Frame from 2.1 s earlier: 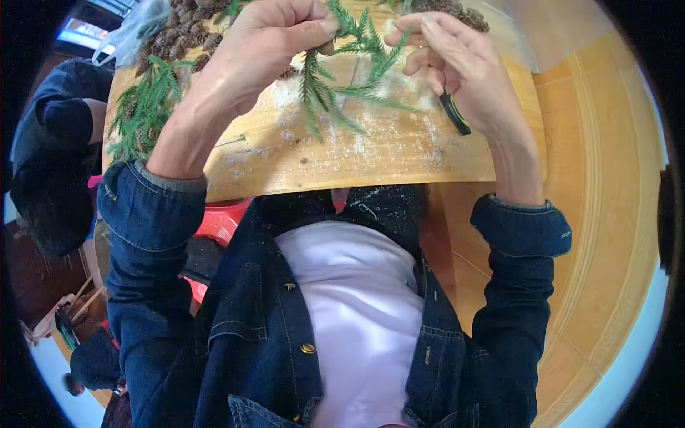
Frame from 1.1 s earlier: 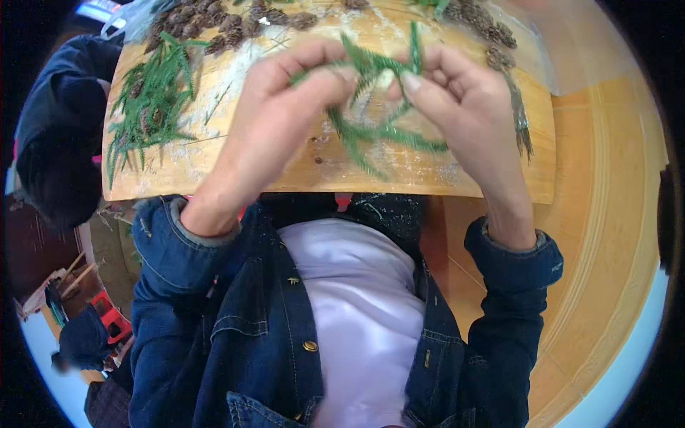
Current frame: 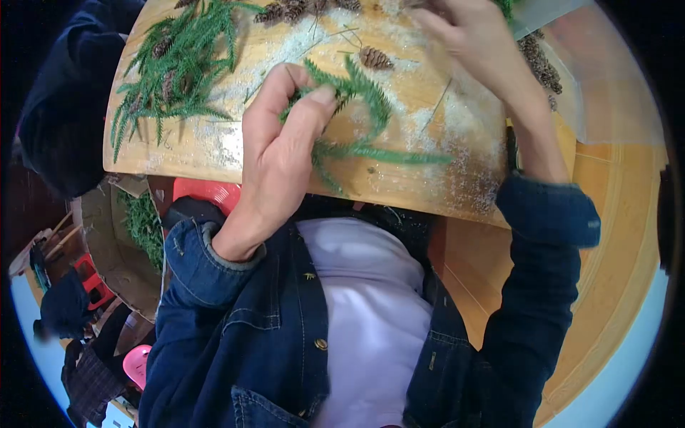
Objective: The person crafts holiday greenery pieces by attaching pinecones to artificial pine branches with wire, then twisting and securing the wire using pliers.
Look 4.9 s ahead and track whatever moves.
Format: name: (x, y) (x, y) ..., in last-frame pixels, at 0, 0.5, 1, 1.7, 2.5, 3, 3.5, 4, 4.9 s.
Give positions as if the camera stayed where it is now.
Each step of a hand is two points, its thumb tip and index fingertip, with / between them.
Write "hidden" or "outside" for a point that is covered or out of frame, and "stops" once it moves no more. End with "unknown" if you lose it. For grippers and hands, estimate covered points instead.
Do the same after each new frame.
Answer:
green artificial pine branch: (353, 120) (384, 122) (383, 129) (386, 137) (416, 141) (434, 171) (448, 170) (468, 212) (460, 229)
small wired brown pinecone: (396, 53) (420, 148) (417, 152) (420, 155) (435, 169) (425, 201) (451, 204) (459, 220) (447, 232)
left hand: (327, 88)/(327, 98) (362, 100)/(365, 109) (366, 109)/(363, 110) (372, 120)/(366, 120) (420, 149)/(409, 153) (417, 168)/(409, 169) (437, 172)/(442, 162) (463, 189)/(465, 178) (470, 205)/(468, 197)
right hand: (418, 19)/(415, 3) (419, 175)/(418, 145) (420, 169)/(417, 154) (421, 164)/(419, 161) (424, 183)/(436, 167) (477, 180)/(481, 155) (469, 182)/(474, 154) (491, 204)/(492, 180) (487, 213)/(495, 215)

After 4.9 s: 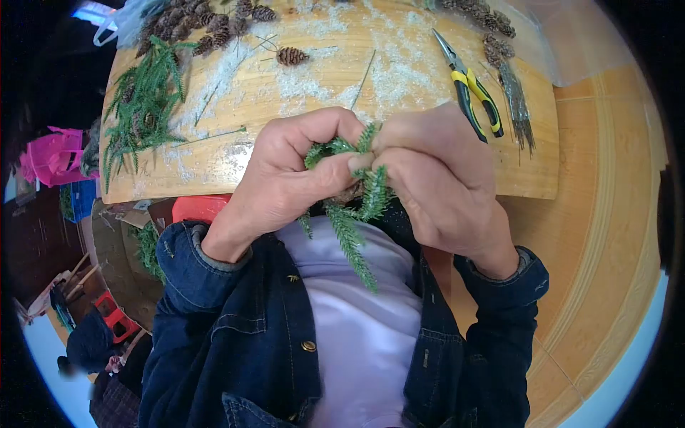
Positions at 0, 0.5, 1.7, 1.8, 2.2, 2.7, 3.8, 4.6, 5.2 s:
green artificial pine branch: (355, 187) (358, 193) (345, 178) (336, 182) (352, 196) (351, 185) (369, 181) (366, 178) (335, 155)
small wired brown pinecone: (345, 194) hidden hidden hidden hidden hidden hidden hidden (326, 156)
left hand: (362, 158)/(367, 152) (357, 187)/(370, 170) (340, 176)/(345, 148) (342, 178)/(346, 156) (359, 197)/(362, 173) (346, 185)/(349, 155) (382, 174)/(374, 157) (375, 163)/(374, 154) (331, 119)/(335, 113)
right hand: (388, 163)/(389, 160) (394, 181)/(401, 170) (411, 154)/(408, 146) (411, 166)/(413, 138) (391, 195)/(390, 174) (404, 162)/(399, 146) (407, 152)/(426, 168) (429, 141)/(441, 157) (476, 116)/(486, 98)

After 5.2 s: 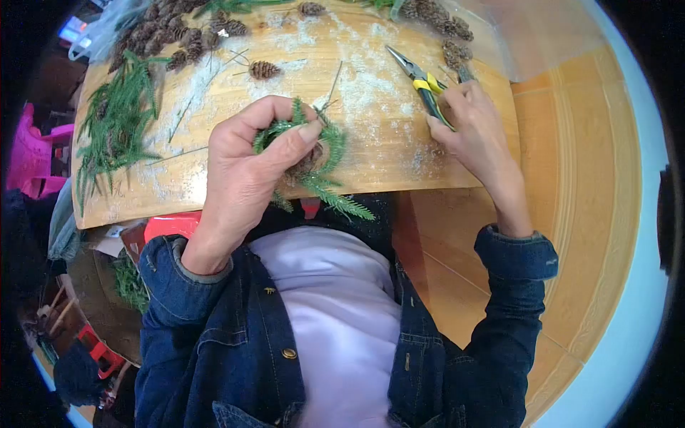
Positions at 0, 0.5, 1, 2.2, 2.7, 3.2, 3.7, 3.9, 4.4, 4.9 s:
green artificial pine branch: (316, 158) (302, 160) (306, 164) (310, 163) (311, 170) (311, 168) (297, 161) (303, 165) (305, 163) (316, 176)
small wired brown pinecone: (307, 160) (294, 156) (295, 162) (300, 163) (295, 161) (294, 156) (281, 155) (288, 166) (291, 166) (302, 178)
yellow and black needle-nose pliers: (426, 85) (439, 107) (406, 164) (401, 161) (398, 156) (392, 154) (405, 163) (398, 158) (417, 167) (404, 178)
left hand: (312, 124)/(313, 119) (307, 121)/(312, 120) (303, 122)/(313, 116) (303, 126)/(310, 124) (301, 119)/(299, 130) (296, 115)/(299, 124) (281, 111)/(294, 108) (288, 122)/(303, 114) (291, 123)/(294, 120) (308, 137)/(302, 132)
right hand: (439, 116)/(448, 98) (450, 144)/(449, 126) (423, 219)/(418, 190) (414, 210)/(411, 189) (408, 201)/(406, 177) (408, 190)/(403, 168) (414, 195)/(407, 172) (405, 191)/(399, 168) (419, 220)/(418, 184) (421, 228)/(411, 201)

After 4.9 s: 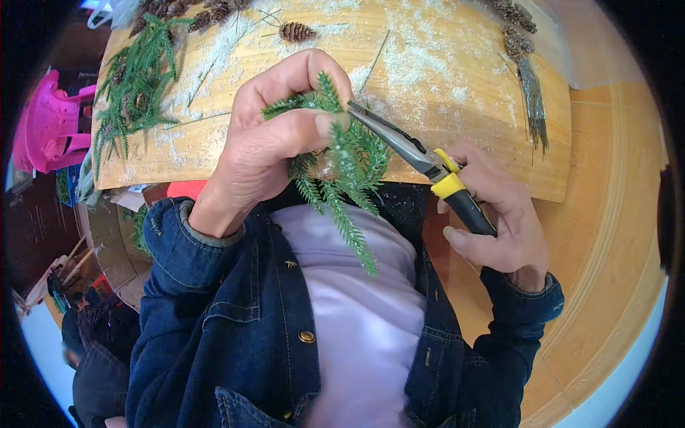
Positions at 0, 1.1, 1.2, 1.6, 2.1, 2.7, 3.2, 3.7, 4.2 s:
green artificial pine branch: (340, 166) (327, 202) (327, 201) (162, 155) (137, 72) hidden hidden hidden hidden
small wired brown pinecone: (323, 166) (327, 195) hidden hidden hidden hidden hidden hidden hidden
yellow and black needle-nose pliers: (446, 180) (444, 196) (442, 197) (456, 154) (492, 100) (464, 51) (475, 52) stops
left hand: (334, 118)/(329, 109) (320, 142)/(362, 140) (315, 142)/(358, 140) (130, 132)/(141, 112) (109, 87)/(90, 75) unknown
right hand: (454, 242)/(450, 208) (446, 261)/(441, 221) (444, 258)/(441, 220) (451, 220)/(448, 181) (483, 146)/(492, 138) (464, 76)/(478, 61) (442, 134)/(451, 122) (426, 134)/(435, 125) (438, 88)/(443, 83)

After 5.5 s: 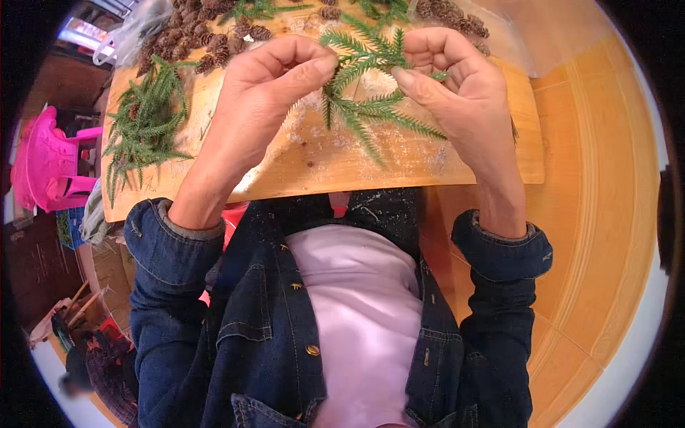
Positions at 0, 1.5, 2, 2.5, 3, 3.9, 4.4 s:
green artificial pine branch: (369, 86) (357, 129) (274, 121) (248, 122) (256, 128) (230, 116) (248, 114)
small wired brown pinecone: (290, 72) (290, 72) (290, 72) (290, 72) (290, 72) (293, 102) (297, 129)
left hand: (329, 61)/(334, 60) (332, 129)/(344, 120) (239, 122)/(256, 106) (222, 112)/(247, 109) (229, 115)/(245, 121) (191, 111)/(207, 113) (213, 110)/(227, 108)
right hand: (398, 70)/(398, 47) (373, 129)/(373, 97) (292, 123)/(283, 85) (261, 110)/(260, 84) (287, 93)/(283, 85) (354, 52)/(346, 48) (292, 149)/(288, 120)

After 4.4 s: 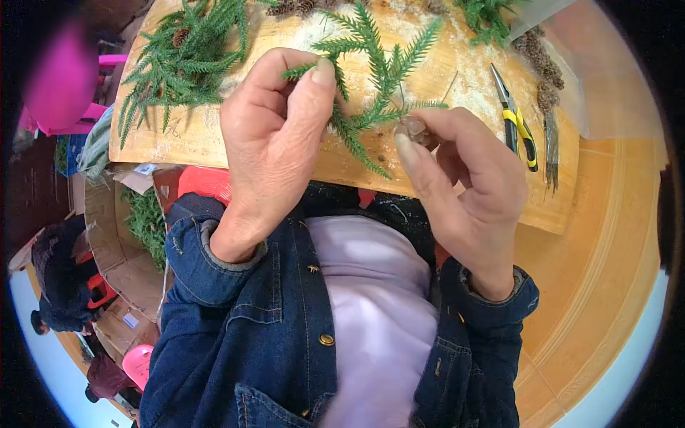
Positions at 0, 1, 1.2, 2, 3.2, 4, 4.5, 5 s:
green artificial pine branch: (369, 91) (440, 125) (446, 128) (456, 140) (471, 182) (462, 195) (470, 133) (466, 205)
small wired brown pinecone: (414, 131) (447, 156) (450, 148) (460, 164) (472, 210) hidden hidden hidden
left hand: (325, 66)/(338, 70) (414, 98)/(412, 103) (424, 111)/(422, 111) (440, 136)/(447, 123) (465, 181)/(468, 179) (457, 190)/(471, 177) (454, 164)/(475, 157) (468, 186)/(478, 183)
right hand: (406, 152)/(415, 118) (456, 171)/(462, 149) (462, 164)/(473, 141) (460, 169)/(473, 140) (490, 179)/(497, 172) (485, 196)/(495, 187) (471, 169)/(479, 163) (503, 202)/(507, 183)

